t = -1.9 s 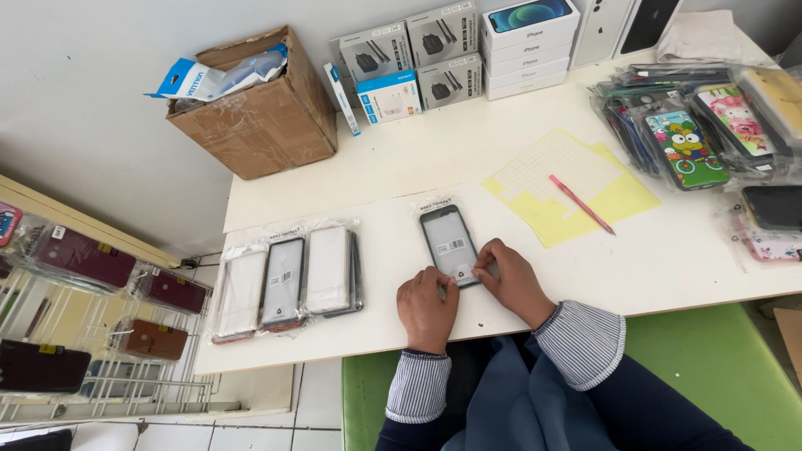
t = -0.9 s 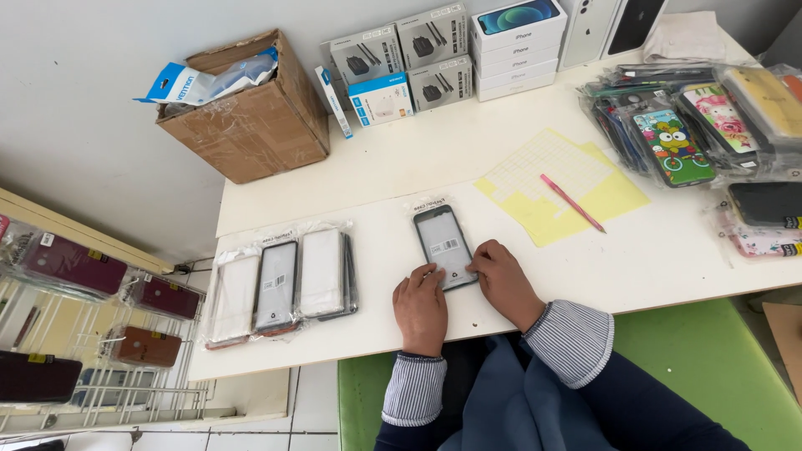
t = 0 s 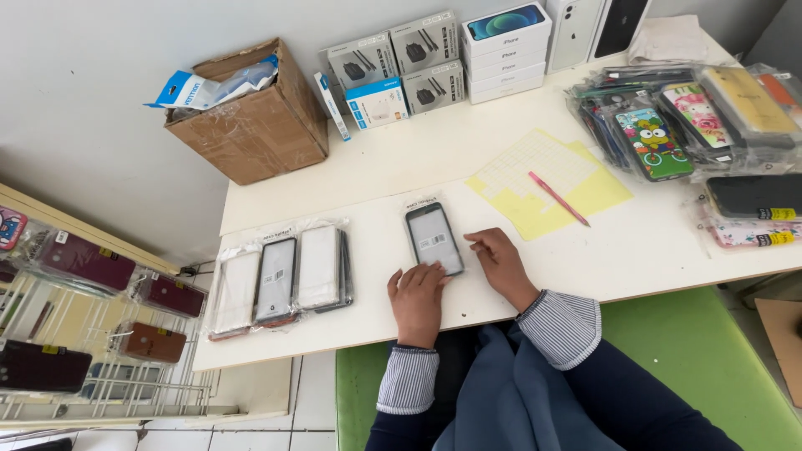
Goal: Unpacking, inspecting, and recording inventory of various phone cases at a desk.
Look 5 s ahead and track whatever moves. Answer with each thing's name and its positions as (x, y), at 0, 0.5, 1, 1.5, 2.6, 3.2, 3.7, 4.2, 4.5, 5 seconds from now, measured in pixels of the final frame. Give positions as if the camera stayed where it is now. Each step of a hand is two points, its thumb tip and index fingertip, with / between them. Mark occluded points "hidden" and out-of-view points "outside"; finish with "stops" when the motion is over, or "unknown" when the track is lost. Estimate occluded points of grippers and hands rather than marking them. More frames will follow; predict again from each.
dark grey phone case in clear plastic bag: (434, 241) (448, 260) (450, 255) (449, 257) (451, 261) stops
left hand: (448, 278)/(441, 271) (412, 291)/(389, 272) (465, 310)/(446, 273) (469, 310)/(448, 275) (460, 305)/(446, 278) (460, 305)/(446, 277) (460, 304)/(446, 277) (461, 305)/(445, 278) (456, 302)/(444, 277) (421, 292)/(419, 284)
right hand: (481, 247)/(466, 236) (479, 245)/(496, 213) (455, 262)/(453, 236) (453, 256)/(466, 231) (458, 264)/(461, 248) (457, 259)/(469, 254) (458, 260)/(467, 256) (458, 260)/(468, 254) (469, 252)/(477, 236) (478, 245)/(488, 218)

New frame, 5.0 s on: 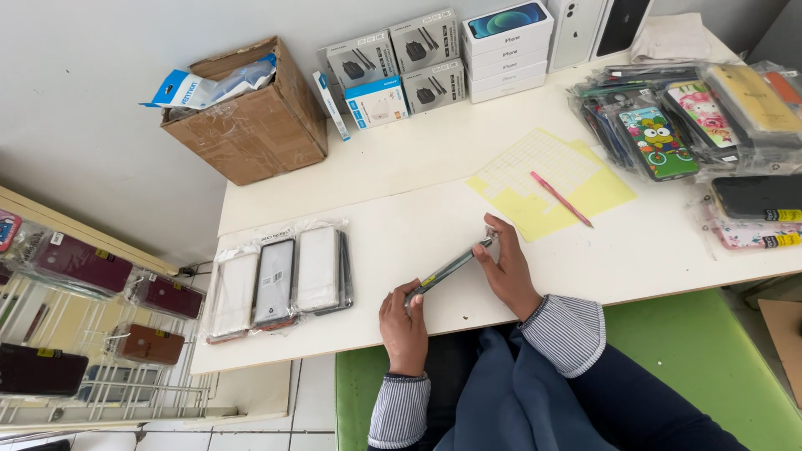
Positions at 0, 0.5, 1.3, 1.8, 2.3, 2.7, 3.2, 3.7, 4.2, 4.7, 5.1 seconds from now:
left hand: (420, 294)/(418, 286) (429, 295)/(414, 271) (446, 295)/(431, 275) (446, 292)/(430, 275) (464, 326)/(447, 284) (416, 300)/(408, 278) (454, 304)/(441, 276) stops
right hand: (478, 246)/(488, 219) (455, 267)/(455, 247) (450, 282)/(457, 279) (460, 284)/(466, 276) (477, 276)/(478, 261) (485, 260)/(487, 230) (462, 304)/(444, 271) (466, 279)/(459, 248) (462, 280)/(464, 240) (460, 286)/(449, 253) (458, 283)/(450, 252)

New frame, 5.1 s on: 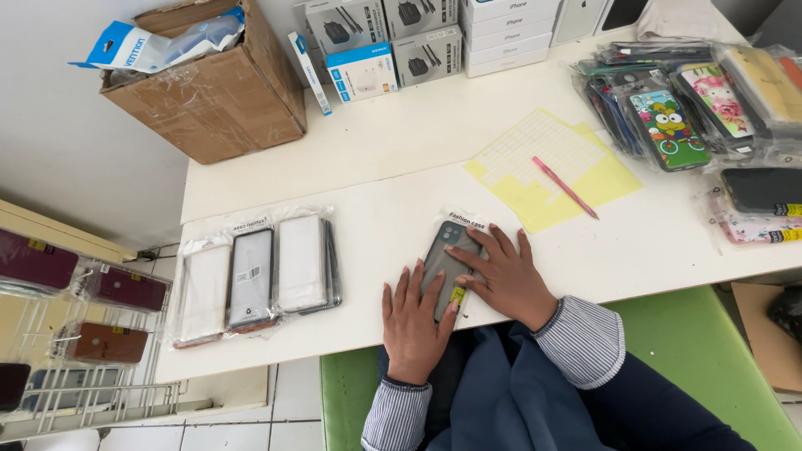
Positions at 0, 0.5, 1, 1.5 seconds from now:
right hand: (460, 281)/(450, 247) (470, 268)/(467, 254) (471, 270)/(471, 245) (471, 270)/(468, 250)

